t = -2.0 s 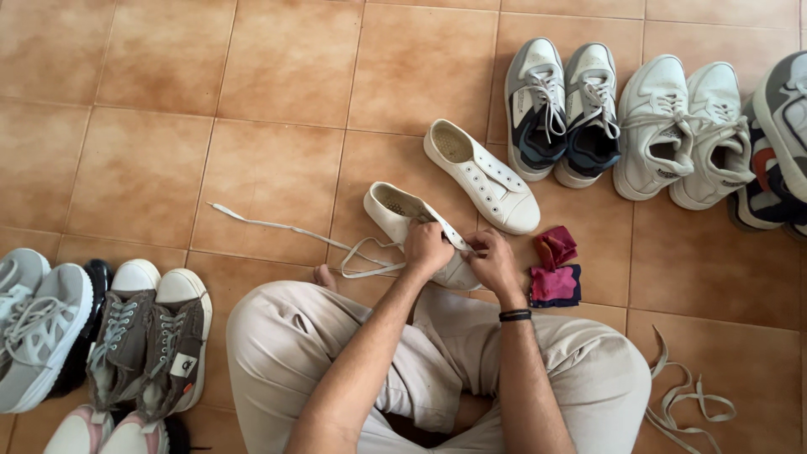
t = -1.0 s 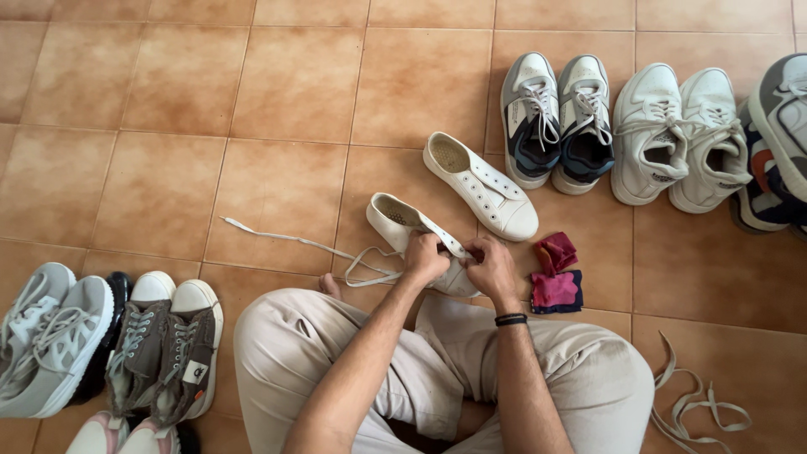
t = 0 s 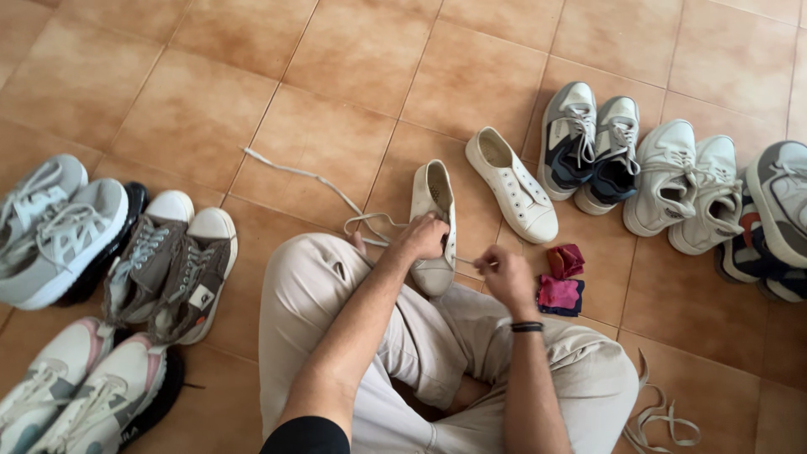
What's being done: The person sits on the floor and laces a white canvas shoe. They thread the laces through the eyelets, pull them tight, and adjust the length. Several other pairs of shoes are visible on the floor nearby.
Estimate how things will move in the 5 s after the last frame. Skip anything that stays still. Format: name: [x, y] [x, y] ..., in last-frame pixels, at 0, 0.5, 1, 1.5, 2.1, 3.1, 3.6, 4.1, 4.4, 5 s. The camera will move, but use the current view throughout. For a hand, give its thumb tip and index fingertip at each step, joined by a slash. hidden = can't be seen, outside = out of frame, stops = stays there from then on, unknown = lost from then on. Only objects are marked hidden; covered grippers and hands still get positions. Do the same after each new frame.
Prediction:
white canvas shoe: [432, 222] [433, 228] [437, 231] [434, 234] [438, 238] [441, 241] [443, 243] stops
white shoelace: [359, 216] [362, 222] [365, 225] [366, 228] [371, 232] [374, 234] [379, 241] [378, 241] [384, 246] [451, 263]
left hand: [441, 241]/[445, 237] [442, 248]/[444, 246] [448, 263]/[447, 256] [446, 264]/[447, 262] [443, 271]/[448, 264] [447, 271]/[442, 265] [449, 269]/[445, 266] [449, 270]/[446, 268] [451, 272]/[448, 270] [441, 261]/[444, 256]
right hand: [478, 261]/[483, 263] [510, 268]/[518, 267] [465, 267]/[474, 270] [463, 276]/[468, 281] [458, 273]/[467, 281] [464, 271]/[473, 276] [489, 265]/[497, 263] [496, 274]/[505, 273] [479, 265]/[488, 265] [503, 265]/[507, 265]

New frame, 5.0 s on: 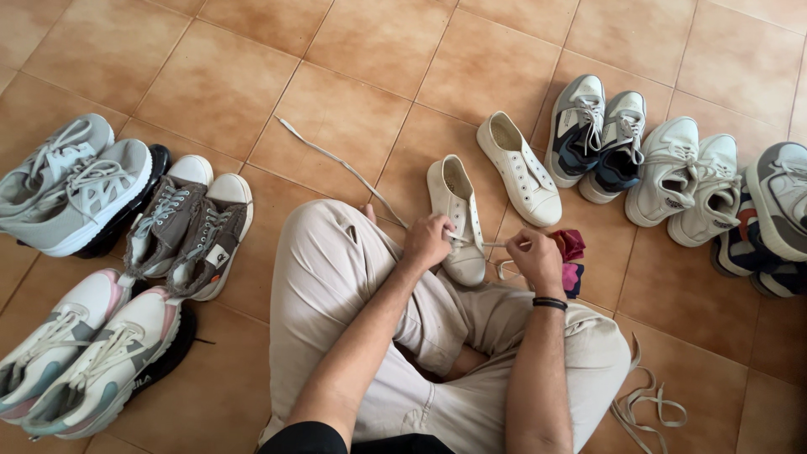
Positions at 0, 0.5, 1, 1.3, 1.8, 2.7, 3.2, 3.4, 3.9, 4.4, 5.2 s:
white canvas shoe: [456, 217] [457, 216] [459, 219] [460, 218] [461, 215] [460, 218] [459, 218] [458, 217] [462, 215] [470, 211] [470, 208]
white shoelace: [456, 237] [456, 235] [467, 241] [463, 237] [468, 240] [469, 245] [468, 247] [467, 245] [464, 245] [466, 243] [479, 252]
left hand: [447, 235]/[451, 230] [455, 250]/[440, 223] [457, 252]/[442, 240] [464, 246]/[450, 237] [464, 240]/[457, 237] [452, 249]/[446, 244] [449, 245]/[443, 242] [455, 246]/[448, 245] [449, 240]/[447, 238] [455, 235]/[454, 224] [459, 240]/[462, 230]
right hand: [507, 242]/[511, 242] [481, 241]/[492, 245] [516, 243]/[525, 242] [484, 240]/[494, 243] [490, 245]/[498, 246] [491, 243]/[498, 243] [489, 240]/[500, 240] [480, 240]/[491, 243] [484, 243]/[491, 248] [488, 239]/[490, 241] [482, 246]/[487, 244]

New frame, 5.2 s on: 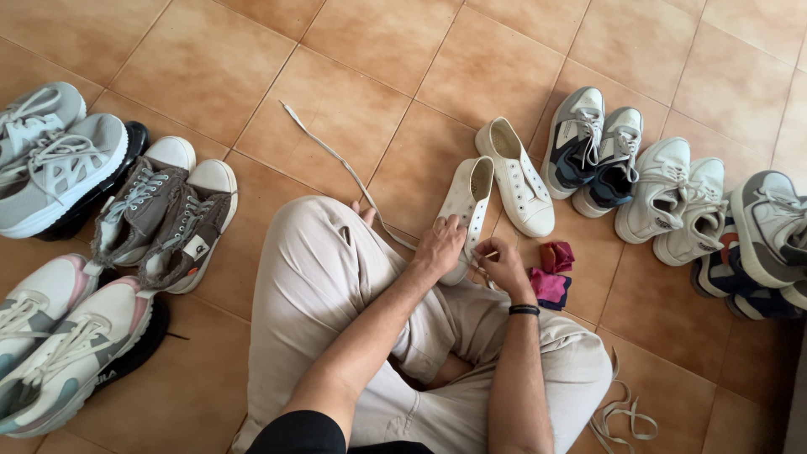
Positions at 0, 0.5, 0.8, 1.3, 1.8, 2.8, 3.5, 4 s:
white canvas shoe: [467, 214] [466, 214] [468, 215] [471, 214] [470, 215] [467, 225] [470, 263] [470, 263]
white shoelace: [472, 260] [469, 258] [470, 259] [465, 257] [470, 261] [459, 250] [466, 257] [488, 288]
left hand: [452, 246]/[456, 237] [458, 245]/[457, 233] [459, 245]/[462, 234] [456, 242]/[462, 235] [455, 233]/[458, 229] [441, 243]/[439, 243] [447, 240]/[436, 243] [440, 250]/[429, 262]
right hand: [475, 254]/[480, 253] [470, 249]/[480, 251] [475, 251]/[482, 252] [473, 247]/[479, 252] [475, 250]/[480, 253] [476, 251]/[487, 256] [508, 267]/[504, 273] [565, 312]/[553, 322]

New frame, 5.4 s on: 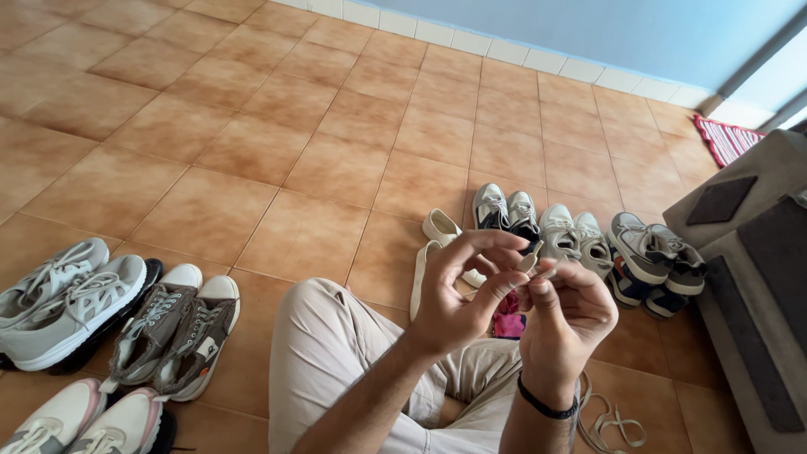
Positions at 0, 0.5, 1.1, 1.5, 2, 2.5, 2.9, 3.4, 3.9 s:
white shoelace: [530, 262] [427, 306] [423, 314] [424, 319] [424, 312] [420, 303] [421, 297] [440, 284] [444, 282]
left hand: [523, 275]/[519, 251] [281, 185]/[255, 170] [414, 308]/[405, 303] [413, 316]/[407, 311] [418, 314]/[407, 301] [413, 305]/[404, 291] [413, 295]/[405, 291] [405, 274]/[400, 278] [403, 246]/[402, 255]
right hand: [540, 276]/[550, 265] [632, 277]/[633, 283] [437, 312]/[447, 323] [440, 316]/[447, 322] [441, 311]/[446, 316] [443, 303]/[446, 309] [446, 301]/[451, 307] [491, 287]/[488, 299] [529, 278]/[521, 287]

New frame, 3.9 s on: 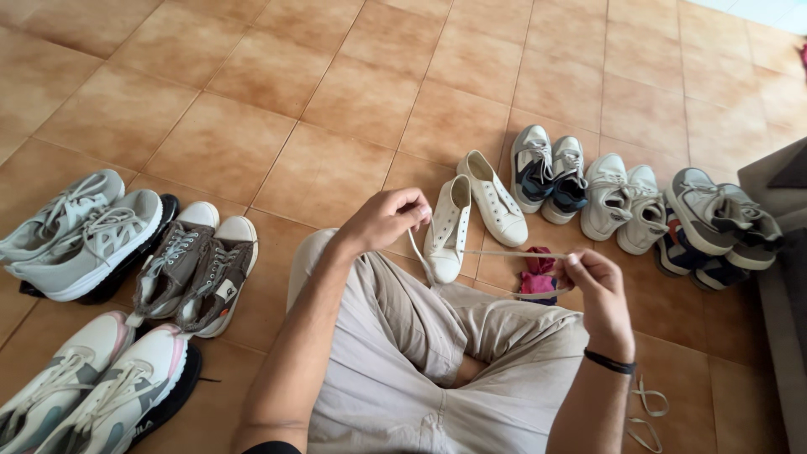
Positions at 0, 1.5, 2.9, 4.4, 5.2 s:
white canvas shoe: [448, 228] [448, 228] [448, 228] [443, 244] [432, 239]
white shoelace: [472, 252] [613, 192] [470, 276] [438, 288] [434, 292]
left hand: [428, 210]/[426, 219] [578, 206]/[581, 182] [436, 248]/[425, 239] [421, 269]/[420, 262] [417, 266]/[419, 262]
right hand: [570, 256]/[559, 264] [608, 205]/[646, 174] [665, 236]/[678, 232] [447, 264]/[443, 250] [441, 258]/[437, 252]

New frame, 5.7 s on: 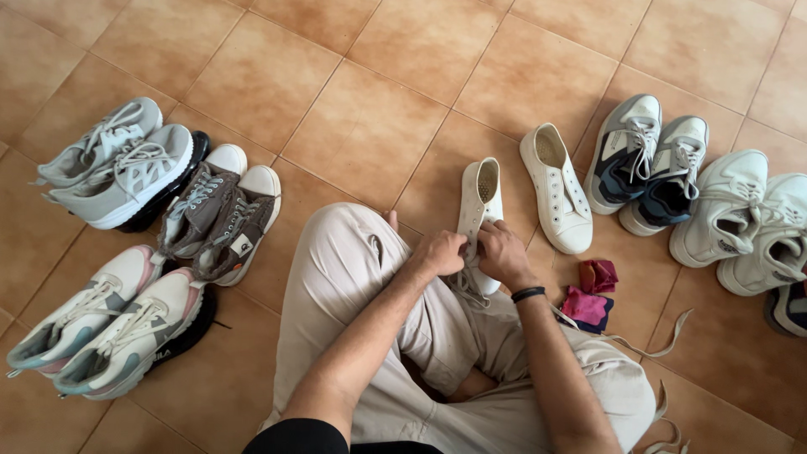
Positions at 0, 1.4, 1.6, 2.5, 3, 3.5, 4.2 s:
right hand: [484, 251]/[479, 245] [483, 248]/[478, 240] [483, 249]/[482, 242] [483, 240]/[481, 235] [484, 239]/[485, 228] [479, 244]/[482, 217] [480, 250]/[477, 217]

